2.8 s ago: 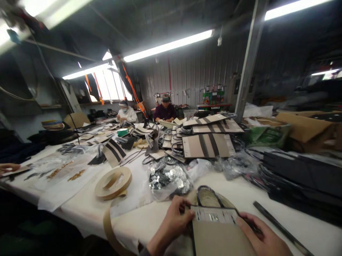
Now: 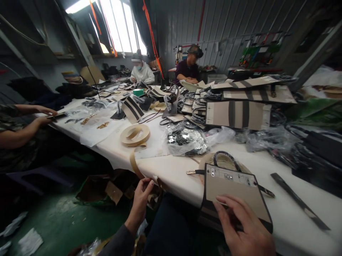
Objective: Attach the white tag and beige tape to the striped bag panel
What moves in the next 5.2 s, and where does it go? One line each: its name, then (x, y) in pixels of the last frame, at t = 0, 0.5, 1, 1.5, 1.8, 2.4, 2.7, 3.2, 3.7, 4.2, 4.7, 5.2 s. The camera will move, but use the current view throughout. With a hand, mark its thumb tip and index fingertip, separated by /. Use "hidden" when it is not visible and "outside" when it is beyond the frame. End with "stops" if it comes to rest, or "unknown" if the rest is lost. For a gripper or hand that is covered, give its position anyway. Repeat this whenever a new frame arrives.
beige tape strip: (152, 182) (149, 181) (152, 184) (157, 185) (153, 182) (233, 189) (252, 185) (249, 176) (239, 175) (238, 175) (238, 176) (241, 177)
left hand: (155, 182)/(153, 181) (155, 182)/(155, 184) (154, 180)/(160, 181) (157, 184)/(161, 185) (153, 183)/(155, 187) (206, 187)/(198, 196) (222, 187)/(218, 195) (225, 173)/(216, 181) (219, 172)/(215, 174) (219, 172)/(215, 174) (219, 173)/(215, 174) (225, 176)/(217, 180)
right hand: (219, 207)/(218, 200) (205, 199)/(203, 195) (216, 184)/(217, 181) (218, 183)/(218, 182) (218, 184)/(218, 183) (226, 178)/(221, 180) (232, 180)/(225, 180) (235, 174)/(234, 178) (235, 173)/(233, 178) (234, 175)/(232, 179) (234, 175)/(236, 172) (229, 174)/(225, 175)

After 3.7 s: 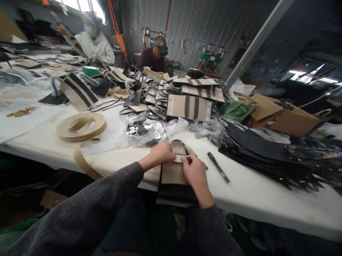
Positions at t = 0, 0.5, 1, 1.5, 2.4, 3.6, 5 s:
beige tape strip: (179, 159) (179, 159) (179, 159) (177, 160) (177, 157) (169, 159) (169, 168)
left hand: (173, 158)/(170, 160) (173, 158)/(170, 160) (173, 159)/(170, 160) (176, 161)/(170, 165) (174, 159)/(170, 163) (171, 161)/(162, 168) (172, 170)/(169, 184)
right hand: (184, 157)/(183, 161) (184, 158)/(183, 162) (184, 159)/(186, 156) (180, 159)/(178, 160) (179, 160)/(177, 164) (178, 167)/(174, 161) (176, 161)/(176, 167)

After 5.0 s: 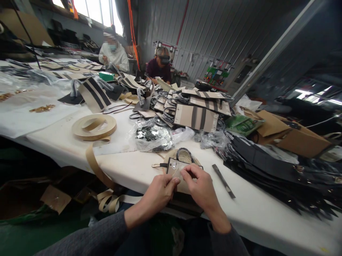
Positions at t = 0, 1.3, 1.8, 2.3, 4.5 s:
beige tape strip: (176, 176) (175, 171) (174, 174) (175, 176) (167, 186)
left hand: (179, 178)/(175, 192) (183, 177)/(180, 190) (183, 180)/(183, 193) (180, 178)/(184, 187) (168, 205)/(167, 220)
right hand: (183, 169)/(183, 175) (178, 163)/(177, 166) (177, 168)/(173, 166) (176, 166)/(173, 166) unknown

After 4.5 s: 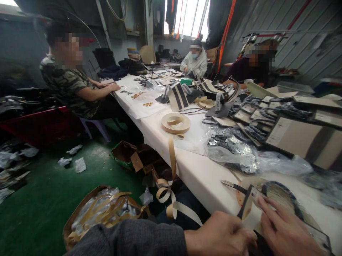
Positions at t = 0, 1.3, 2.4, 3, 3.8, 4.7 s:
beige tape strip: (252, 217) outside (325, 252) (323, 252) outside outside
left hand: (250, 239)/(247, 255) outside outside outside outside outside

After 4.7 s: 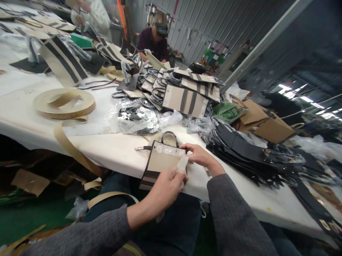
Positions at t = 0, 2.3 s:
striped beige bag panel with black handle: (162, 165) (187, 177)
beige tape strip: (182, 165) (136, 137)
left hand: (187, 171)/(187, 180) (143, 144)/(135, 149)
right hand: (182, 157)/(179, 149) (149, 153)/(150, 154)

